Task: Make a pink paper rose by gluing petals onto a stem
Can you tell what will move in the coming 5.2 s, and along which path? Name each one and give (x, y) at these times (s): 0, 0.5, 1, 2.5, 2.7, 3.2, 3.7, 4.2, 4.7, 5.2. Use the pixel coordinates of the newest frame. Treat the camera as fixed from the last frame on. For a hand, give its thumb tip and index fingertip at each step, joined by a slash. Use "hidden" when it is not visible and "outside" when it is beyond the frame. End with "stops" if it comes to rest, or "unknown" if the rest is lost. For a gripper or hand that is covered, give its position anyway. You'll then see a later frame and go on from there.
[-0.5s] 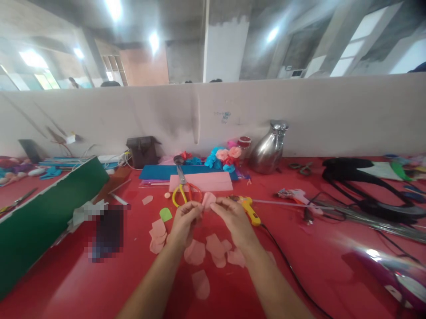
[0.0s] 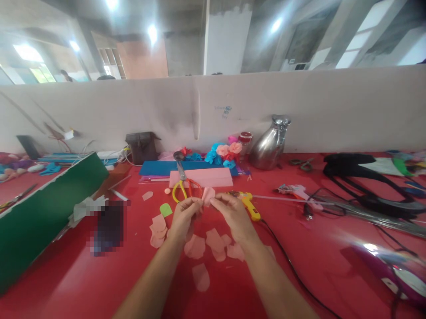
left hand: (202, 202)/(202, 205) (203, 202)/(202, 205) (202, 201)/(204, 205) (203, 204)/(206, 201) (202, 204)/(206, 201) (201, 207)/(205, 205) (201, 208)/(206, 204) (207, 206)/(211, 202) (208, 208)/(210, 205) (206, 205)/(208, 203)

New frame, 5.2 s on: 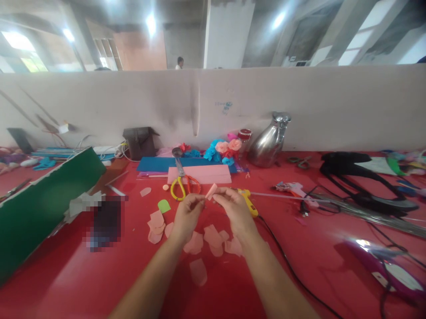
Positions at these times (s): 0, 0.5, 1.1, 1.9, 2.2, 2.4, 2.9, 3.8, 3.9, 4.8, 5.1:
wire stem with pink paper bud: (209, 193) (209, 192) (206, 192) (207, 192) (207, 192) (207, 191) (205, 192) (200, 190) (198, 192) (199, 197) (198, 198)
right hand: (214, 195)/(213, 194) (214, 192)/(212, 194) (212, 195)/(210, 196) (206, 196)/(206, 195) (206, 196)/(206, 196) (207, 196)/(207, 196) (206, 197)/(203, 197) (202, 199)/(207, 198) (201, 200)/(202, 199) (199, 202)/(197, 200) (198, 203)/(197, 202)

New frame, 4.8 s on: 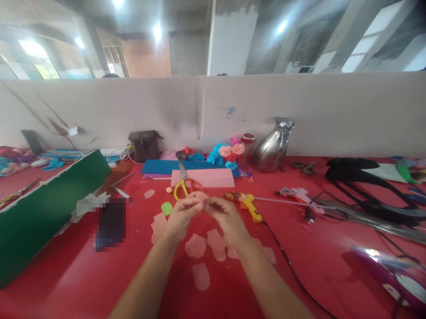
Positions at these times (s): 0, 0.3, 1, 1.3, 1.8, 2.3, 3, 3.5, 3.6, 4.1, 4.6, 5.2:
left hand: (204, 204)/(206, 203) (203, 206)/(204, 207) (203, 206)/(198, 206) (200, 204)/(203, 199) (200, 203)/(199, 204) (202, 204)/(200, 204) (205, 205)/(201, 204) (204, 205)/(203, 203) (204, 206)/(202, 204) (203, 202)/(205, 199) stops
right hand: (203, 206)/(201, 204) (202, 207)/(201, 206) (200, 207)/(198, 205) (202, 204)/(198, 202) (201, 205)/(198, 205) (200, 205)/(198, 206) (200, 207)/(196, 202) (200, 206)/(196, 202) (200, 208)/(195, 203) (201, 205)/(197, 202) (205, 203)/(202, 199) (210, 200)/(207, 198)

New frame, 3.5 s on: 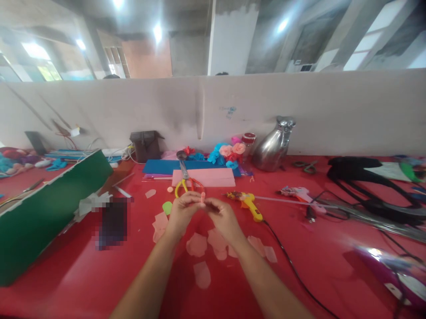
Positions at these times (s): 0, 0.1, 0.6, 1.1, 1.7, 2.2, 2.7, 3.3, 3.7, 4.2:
wire stem with pink paper bud: (202, 198) (202, 199) (202, 195) (200, 193) (204, 196) (194, 190) stops
left hand: (204, 204)/(204, 202) (205, 205)/(203, 203) (204, 201)/(206, 198) (202, 199)/(205, 199) (204, 200)/(207, 199) (196, 193)/(198, 197) (194, 193)/(197, 196) (196, 193)/(198, 197) (195, 194)/(197, 195) (193, 192)/(194, 193)
right hand: (201, 206)/(196, 201) (200, 207)/(196, 203) (202, 204)/(198, 202) (206, 202)/(203, 198) (211, 199)/(208, 197) (208, 206)/(204, 204) (207, 232)/(201, 233) (209, 239)/(201, 238) (211, 234)/(201, 238) (207, 234)/(200, 238)

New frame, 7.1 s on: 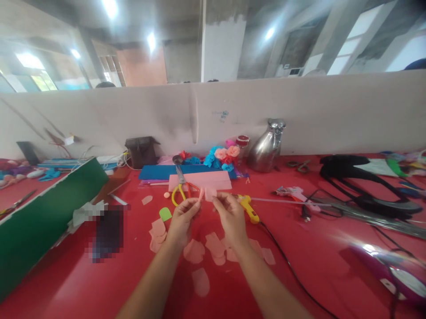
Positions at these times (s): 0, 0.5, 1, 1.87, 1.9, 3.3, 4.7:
wire stem with pink paper bud: (200, 196) (199, 194) (198, 194) (199, 211) stops
pink paper petal: (210, 194) (202, 208) (196, 223) stops
yellow hot glue gun: (247, 206) (247, 206) (245, 203) (245, 194) (246, 194) (216, 211) (216, 211)
left hand: (200, 203)/(199, 200) (198, 202)/(198, 199) (198, 203)/(198, 198) (195, 220)/(192, 221) (195, 219)/(192, 220) (195, 225)/(190, 215) (197, 226)/(190, 217)
right hand: (213, 196)/(213, 196) (206, 207)/(205, 208) (243, 207)/(245, 206) (241, 197)/(237, 192) (240, 196)/(237, 192) (213, 218)/(213, 208) (213, 218)/(213, 209)

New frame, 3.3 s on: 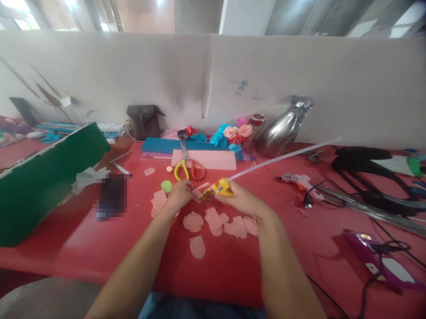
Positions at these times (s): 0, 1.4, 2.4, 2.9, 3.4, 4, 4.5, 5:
wire stem with pink paper bud: (202, 186) (202, 187) (202, 186) (204, 183) (211, 185) (208, 174) (210, 174) (211, 177)
pink paper petal: (197, 195) (197, 195) (197, 195) (197, 195) (219, 194) (232, 173) (234, 174) (237, 175)
yellow hot glue gun: (221, 189) (222, 189) (226, 185) (247, 185) (256, 189) stops
left hand: (197, 199)/(193, 190) (199, 201)/(193, 192) (196, 199)/(193, 192) (204, 195)/(200, 189) (207, 194)/(206, 191) (207, 180)/(209, 185) (212, 182)/(212, 186) (214, 185)/(213, 190)
right hand: (217, 195)/(217, 186) (217, 195)/(218, 186) (222, 190)/(224, 182) (241, 182)/(248, 184) (211, 193)/(201, 189) (227, 174)/(220, 175) (224, 173)/(221, 169) (224, 174)/(217, 172)

